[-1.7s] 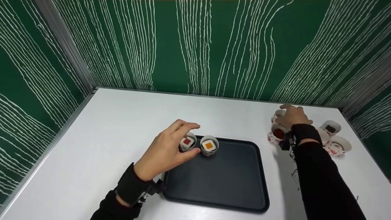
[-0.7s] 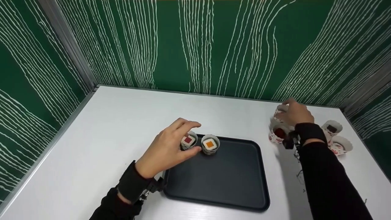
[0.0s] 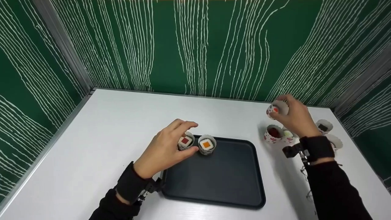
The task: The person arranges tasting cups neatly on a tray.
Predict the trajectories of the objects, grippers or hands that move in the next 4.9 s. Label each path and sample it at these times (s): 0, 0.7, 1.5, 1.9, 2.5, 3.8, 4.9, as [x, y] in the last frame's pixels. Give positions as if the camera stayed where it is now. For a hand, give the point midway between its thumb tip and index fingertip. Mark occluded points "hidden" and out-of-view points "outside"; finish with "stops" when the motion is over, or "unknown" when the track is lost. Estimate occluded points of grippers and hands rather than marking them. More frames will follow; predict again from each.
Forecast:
paper cup with white sushi, bright orange-red center: [277, 110] [270, 126] [266, 133] [261, 136] [250, 144] [235, 148] [230, 148]
left hand: [206, 136] [208, 138] [212, 139] [223, 142] [240, 146] stops
right hand: [281, 105] [275, 121] [271, 128] [266, 132] [256, 139] [246, 146] [248, 151]

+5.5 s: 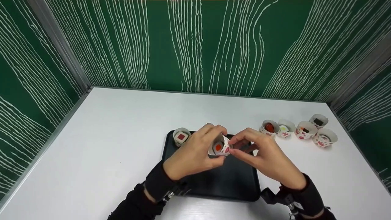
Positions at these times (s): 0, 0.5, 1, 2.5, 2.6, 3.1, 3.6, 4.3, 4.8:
left hand: [233, 145] [231, 144] [235, 142] [237, 144] [237, 144] [238, 143] [238, 142] [234, 130] [207, 125]
right hand: [237, 148] [242, 147] [258, 139] [264, 136] [264, 136] [263, 137] [264, 136] [264, 135] [264, 132]

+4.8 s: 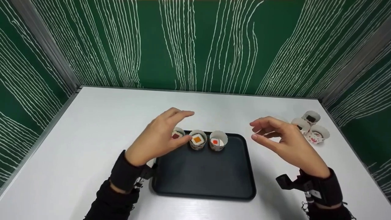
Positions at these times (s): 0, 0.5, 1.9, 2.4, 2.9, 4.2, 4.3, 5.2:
paper cup with red roe sushi: [264, 123] [264, 123] [261, 126] [261, 122] [260, 119] [246, 129] [246, 129] [223, 142]
left hand: [201, 124] [194, 121] [197, 123] [197, 124] [198, 124] [205, 129] [206, 130] [221, 140]
right hand: [259, 131] [260, 123] [266, 123] [266, 120] [264, 116] [252, 125] [251, 126] [230, 139]

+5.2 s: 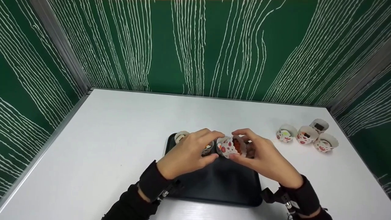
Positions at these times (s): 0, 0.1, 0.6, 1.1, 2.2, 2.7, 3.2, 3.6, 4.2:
paper cup with red roe sushi: [231, 147] [230, 148] [227, 150] [222, 148] [215, 150] [215, 148] [240, 144] [250, 144] [249, 151]
left hand: [229, 145] [230, 146] [229, 147] [227, 146] [229, 151] [229, 149] [252, 147] [261, 147] [259, 150]
right hand: [238, 144] [235, 146] [233, 147] [234, 147] [234, 153] [256, 146] [288, 141] [299, 140] [298, 140]

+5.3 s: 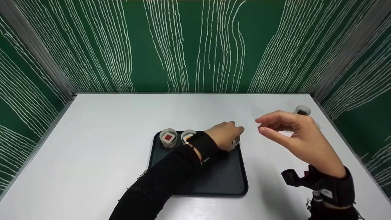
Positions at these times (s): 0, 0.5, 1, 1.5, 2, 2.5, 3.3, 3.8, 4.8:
left hand: [243, 139] [250, 129] [230, 121] [195, 121] [178, 121] [176, 121] [177, 121] stops
right hand: [267, 125] [269, 124] [268, 124] [268, 121] [265, 117] [272, 110] [274, 116] [269, 120] [268, 117]

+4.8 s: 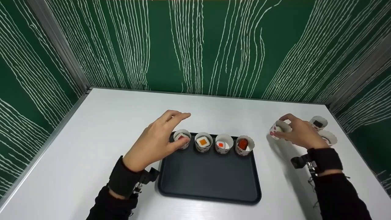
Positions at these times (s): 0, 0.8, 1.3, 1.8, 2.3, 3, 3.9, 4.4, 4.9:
paper cup with white sushi, yellow-green center: [280, 130] [271, 129] [260, 136] [247, 144] [230, 151] [221, 154] [212, 157] [204, 161] [186, 167]
left hand: [197, 126] [201, 128] [203, 130] [215, 139] [226, 148] [226, 151] [227, 154] [218, 160] [198, 168]
right hand: [284, 126] [277, 125] [266, 131] [252, 139] [236, 148] [229, 152] [230, 159] [230, 163] [231, 162]

